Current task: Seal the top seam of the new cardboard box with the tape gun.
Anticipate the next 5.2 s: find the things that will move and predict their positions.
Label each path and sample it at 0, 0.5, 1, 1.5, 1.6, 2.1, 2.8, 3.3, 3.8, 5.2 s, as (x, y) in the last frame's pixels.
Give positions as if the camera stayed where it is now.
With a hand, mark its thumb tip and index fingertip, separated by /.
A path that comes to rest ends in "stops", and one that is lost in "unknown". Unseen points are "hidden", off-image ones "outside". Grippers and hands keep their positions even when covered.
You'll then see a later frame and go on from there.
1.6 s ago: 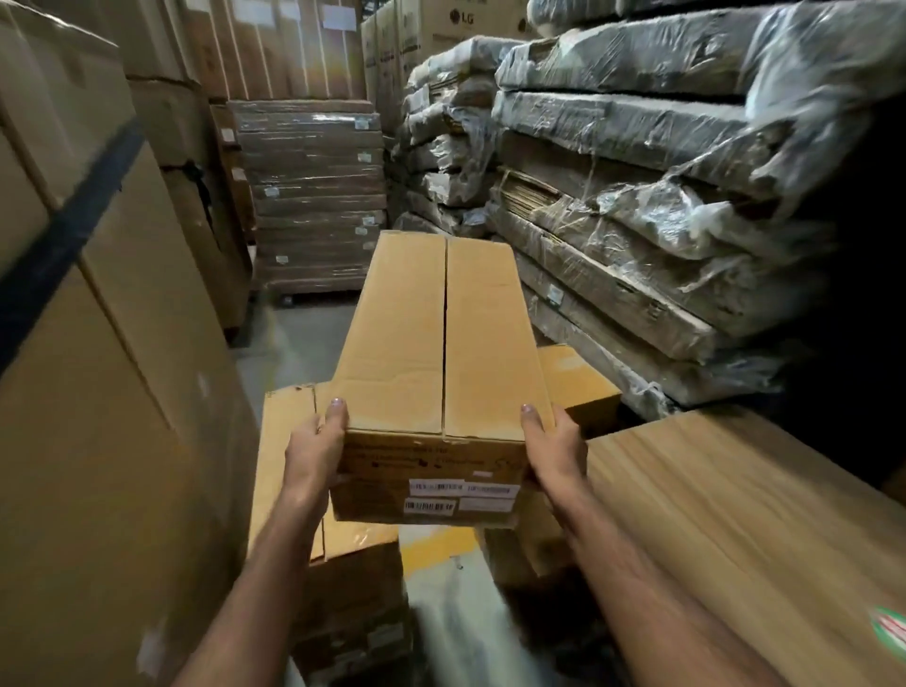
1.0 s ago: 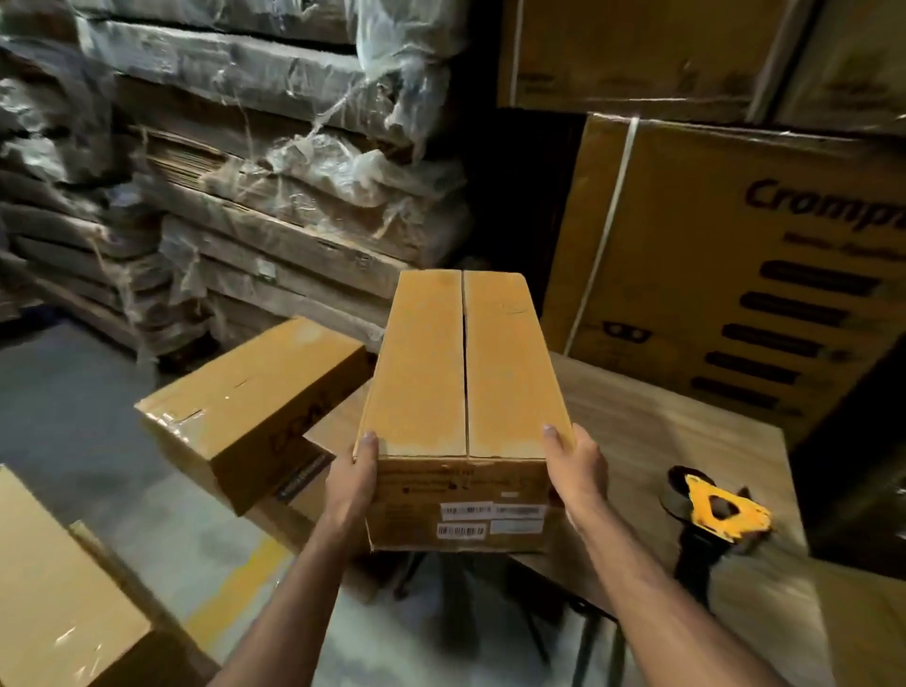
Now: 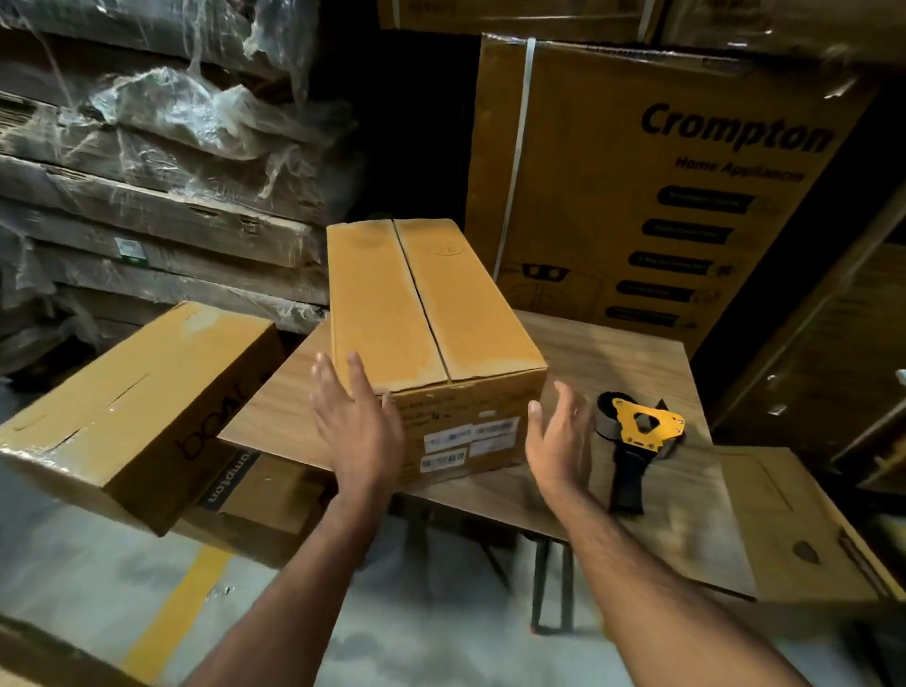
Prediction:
yellow and black tape gun: (637, 436) (651, 431) (657, 344) (580, 212) (562, 205) (462, 183) (410, 176) (409, 194) (402, 203) (403, 207)
left hand: (389, 391)/(351, 357) (573, 501)/(577, 477) (598, 315)/(599, 313) (571, 198)/(545, 136) (549, 183)/(512, 128) (416, 208)/(428, 217) (394, 218)/(396, 219) (395, 196)/(391, 206) (393, 214)/(385, 216) (395, 208)/(392, 215)
right hand: (532, 405)/(558, 385) (612, 471)/(643, 474) (630, 376)/(629, 388) (542, 288)/(546, 289) (529, 283)/(532, 286) (455, 235)/(457, 241) (413, 230)/(416, 234) (409, 246)/(412, 253) (404, 254)/(408, 260) (405, 256)/(407, 260)

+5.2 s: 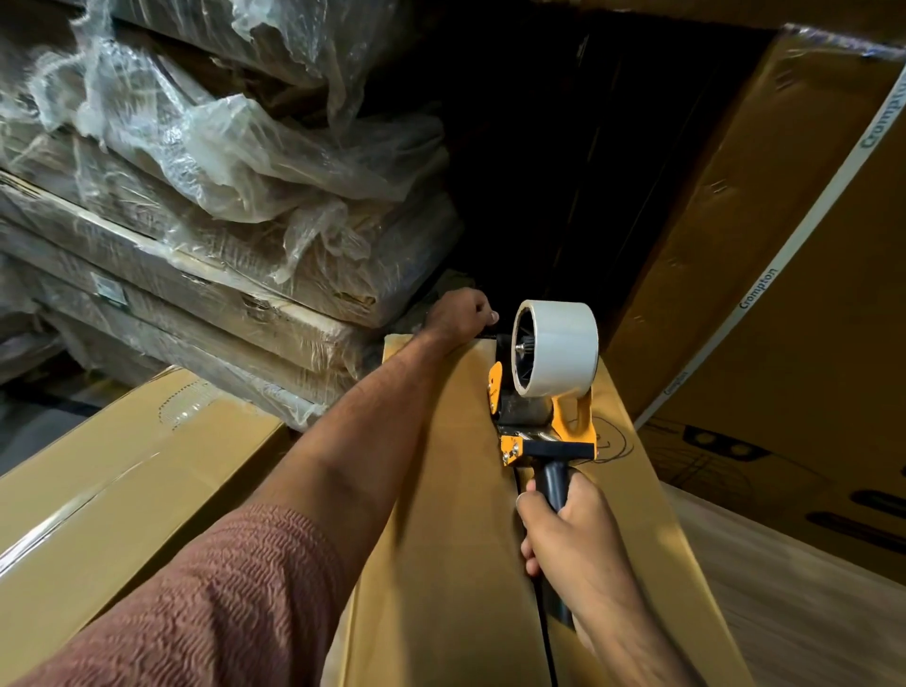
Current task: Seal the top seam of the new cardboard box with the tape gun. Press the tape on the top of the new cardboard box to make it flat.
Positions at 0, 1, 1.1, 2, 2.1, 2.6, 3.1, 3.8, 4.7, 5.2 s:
yellow and black tape gun: (545, 411) (549, 424) (550, 427) outside outside hidden hidden hidden outside outside
left hand: (491, 313)/(485, 325) (490, 356)/(485, 358) (489, 367)/(487, 374) (517, 448)/(509, 390) (531, 462)/(504, 419) (552, 622)/(524, 534) outside outside outside outside
right hand: (523, 487)/(525, 498) (522, 470)/(518, 498) (522, 468)/(516, 498) outside outside unknown

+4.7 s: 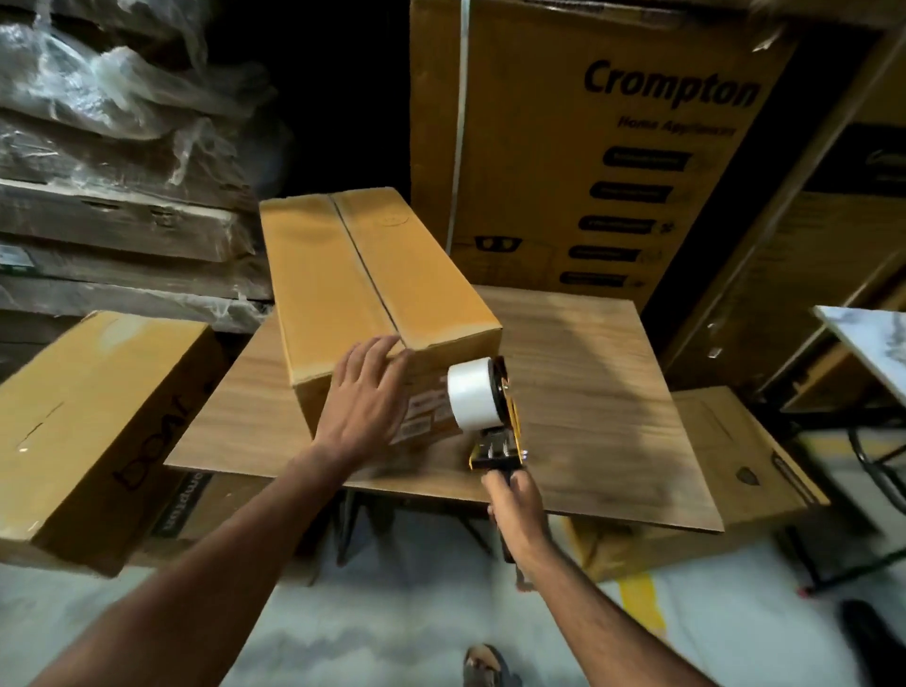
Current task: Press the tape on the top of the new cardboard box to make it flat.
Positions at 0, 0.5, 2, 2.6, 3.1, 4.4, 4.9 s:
yellow and black tape gun: (490, 425) (616, 422) (633, 414) stops
left hand: (409, 397)/(404, 349) (567, 464)/(561, 439) (398, 376)/(368, 318) (386, 322)/(378, 317) (347, 231)/(339, 221) (329, 201)/(322, 198) (339, 220)/(337, 208)
right hand: (483, 471)/(491, 489) (615, 463)/(627, 465) (421, 380)/(408, 329) (407, 321)/(396, 316) (353, 236)/(348, 227) (343, 208)/(334, 197) (343, 221)/(336, 204)

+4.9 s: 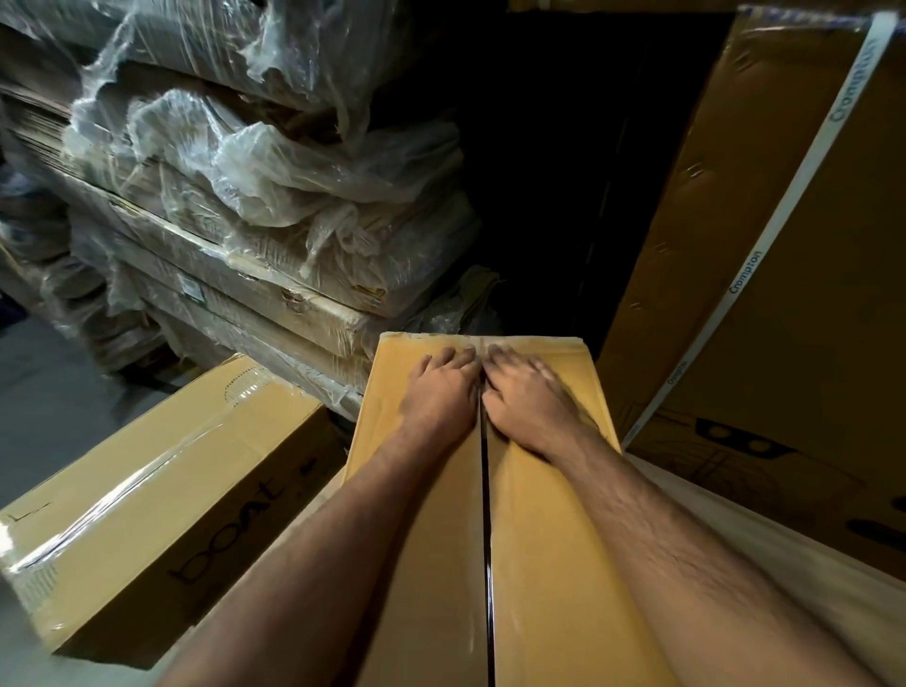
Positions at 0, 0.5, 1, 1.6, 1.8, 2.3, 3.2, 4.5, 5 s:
brown boAt cardboard box: (487, 524) (487, 524) (487, 524) (487, 524) (487, 524) (487, 524) (487, 524) (412, 640) (323, 657)
left hand: (480, 377)/(485, 350) (478, 404)/(487, 379) (478, 488)/(482, 445) (477, 601)/(483, 538) outside/(490, 636) outside outside outside outside
right hand: (486, 382)/(485, 344) (484, 433)/(480, 399) (492, 505)/(479, 461) outside/(488, 612) outside/(494, 624) outside outside outside outside

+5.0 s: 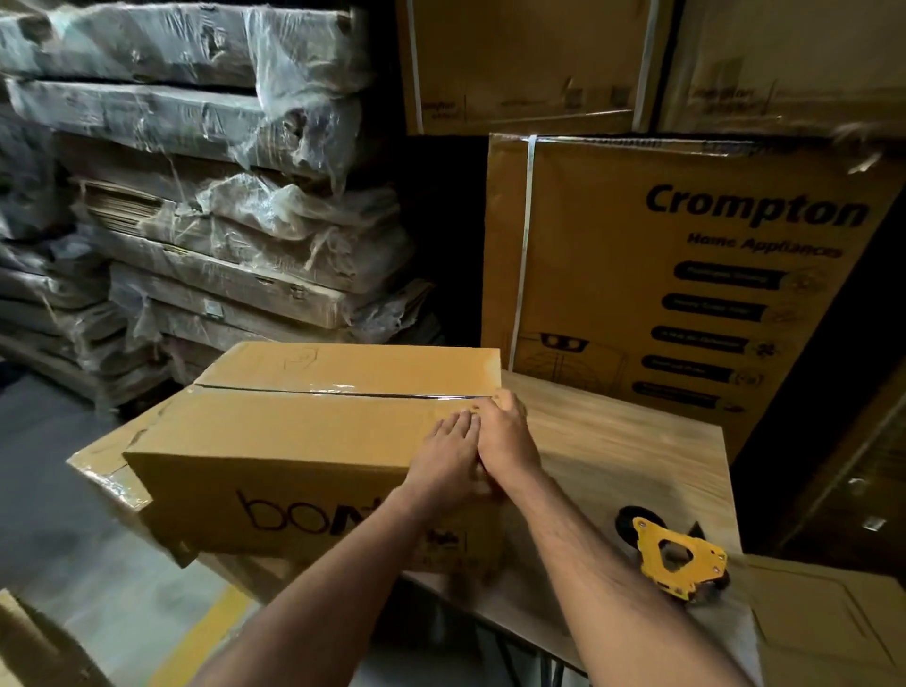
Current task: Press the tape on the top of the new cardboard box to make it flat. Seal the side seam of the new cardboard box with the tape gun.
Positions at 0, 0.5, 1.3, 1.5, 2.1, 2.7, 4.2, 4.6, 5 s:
brown boAt cardboard box: (328, 446) (332, 425) (340, 413) stops
yellow and black tape gun: (674, 557) (674, 557) (674, 557) (669, 560) (569, 405) (525, 345) (529, 322) (529, 334) (525, 340)
left hand: (504, 483)/(483, 407) (417, 451)/(414, 402) (573, 577)/(582, 543) (596, 599)/(600, 575) (595, 408)/(550, 328) (485, 316)/(514, 345) (482, 306)/(482, 312) (488, 307)/(480, 314) (483, 314)/(476, 319)
right hand: (478, 412)/(468, 405) (460, 441)/(471, 393) (589, 585)/(652, 576) (634, 622)/(675, 621) (569, 460)/(575, 477) (521, 392)/(526, 403) (501, 341)/(507, 346) (501, 350)/(507, 356) (500, 353)/(503, 358)

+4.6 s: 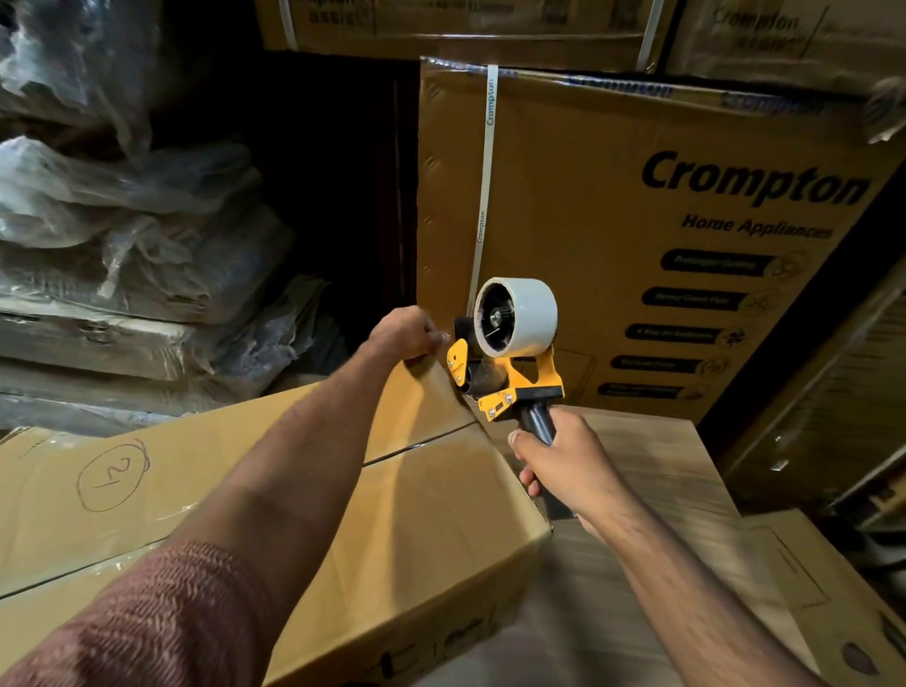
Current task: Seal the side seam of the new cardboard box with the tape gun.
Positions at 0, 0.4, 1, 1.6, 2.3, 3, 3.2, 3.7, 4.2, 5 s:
yellow and black tape gun: (510, 368) (500, 374) (501, 375) (488, 375) (565, 464) (620, 536) (628, 554) (649, 548) (602, 534) (663, 554)
left hand: (444, 335)/(435, 347) (436, 344)/(425, 351) (426, 356)/(418, 372) (430, 365)/(424, 373) (459, 399)/(446, 365) (531, 574)/(506, 480) (528, 562)/(508, 485) (518, 492)/(501, 431) (517, 508)/(494, 416) (571, 565)/(557, 503)
right hand: (515, 432)/(523, 438) (509, 434)/(513, 439) (510, 435)/(517, 439) (501, 439)/(512, 441) (572, 540)/(601, 552) (621, 636)/(626, 624) (634, 653)/(632, 641) (662, 638)/(675, 648) (618, 606)/(633, 619) (660, 644)/(661, 635)

